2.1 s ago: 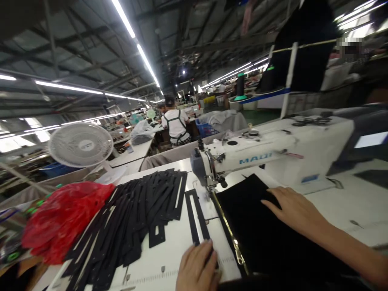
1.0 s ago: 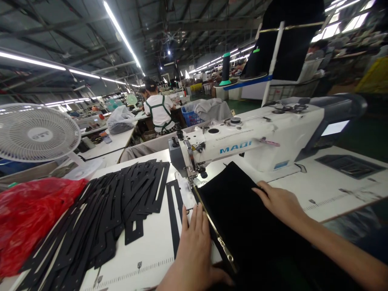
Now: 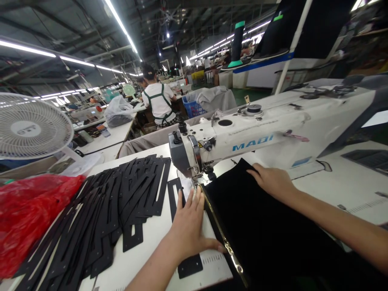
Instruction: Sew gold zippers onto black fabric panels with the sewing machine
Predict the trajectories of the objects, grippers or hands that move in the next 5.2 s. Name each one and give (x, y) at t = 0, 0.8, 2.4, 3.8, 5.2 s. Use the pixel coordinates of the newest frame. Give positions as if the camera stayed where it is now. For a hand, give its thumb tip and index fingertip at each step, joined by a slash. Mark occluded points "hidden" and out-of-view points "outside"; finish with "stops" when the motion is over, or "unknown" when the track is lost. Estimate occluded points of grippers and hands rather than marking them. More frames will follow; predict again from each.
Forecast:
black fabric panel with gold zipper: (261, 230) (256, 221) (243, 216) (246, 215) (252, 205)
black slotted zipper facing strip: (181, 225) (181, 225) (186, 227) (215, 224) (213, 204)
left hand: (229, 253)/(206, 194) (246, 277)/(213, 205) (181, 239)/(188, 222) (196, 211)/(206, 200) unknown
right hand: (251, 171)/(255, 172) (235, 273)/(224, 253) (214, 210)/(204, 194) (218, 218)/(204, 198) (208, 207)/(203, 190)

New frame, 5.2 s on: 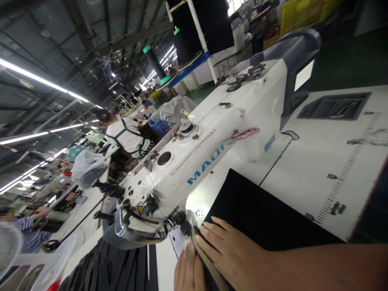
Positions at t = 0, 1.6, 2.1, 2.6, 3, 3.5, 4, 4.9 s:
black fabric panel with gold zipper: (255, 230) (241, 216) (239, 217) (244, 220) (242, 230) (238, 232) (241, 232) (245, 236)
black slotted zipper facing strip: (209, 267) (202, 257) (201, 248) (206, 257) (214, 274) (216, 274) (216, 275) (221, 286)
right hand: (209, 267)/(195, 242) (200, 255)/(186, 237) (204, 260)/(187, 231) (206, 257)/(192, 227) (205, 262)/(185, 244) (207, 267)/(186, 249) (209, 264)/(186, 250) (212, 257)/(189, 242)

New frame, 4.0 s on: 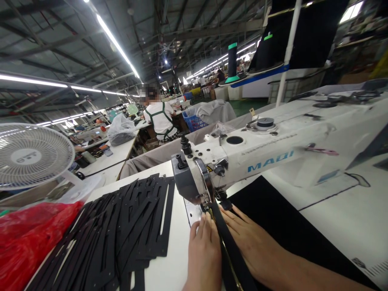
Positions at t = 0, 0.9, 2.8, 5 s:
black fabric panel with gold zipper: (270, 233) (273, 238) (263, 231) (250, 193)
black slotted zipper facing strip: (230, 255) (232, 265) (220, 234) (203, 206)
left hand: (208, 233)/(214, 220) (210, 230)/(217, 219) (210, 244)/(222, 235) unknown
right hand: (224, 244)/(206, 223) (228, 240)/(209, 218) (240, 276)/(225, 271) (209, 210)/(204, 209)

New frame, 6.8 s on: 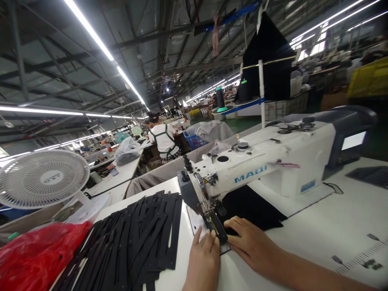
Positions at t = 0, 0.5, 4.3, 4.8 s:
black fabric panel with gold zipper: (246, 209) (241, 202) (248, 241) (257, 242)
black slotted zipper facing strip: (213, 220) (212, 216) (252, 241) (242, 219)
left hand: (211, 245)/(222, 239) (210, 231)/(215, 227) (251, 284)/(260, 276) (250, 273)/(258, 258)
right hand: (230, 241)/(217, 238) (225, 228)/(219, 230) unknown

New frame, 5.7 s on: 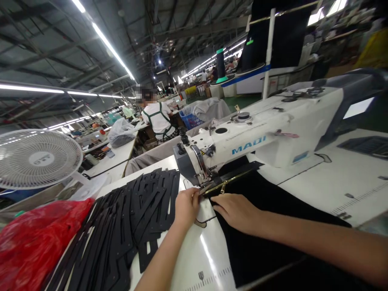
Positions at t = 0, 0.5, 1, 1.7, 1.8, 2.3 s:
black fabric panel with gold zipper: (267, 222) (259, 209) (260, 207) (256, 201) (255, 200) (256, 197)
left hand: (196, 194)/(202, 194) (202, 201)/(209, 200) (204, 197)/(207, 195) (201, 195)/(206, 196) stops
right hand: (217, 207)/(214, 208) (213, 200)/(210, 203) (211, 192)/(209, 195) (210, 190)/(209, 195) stops

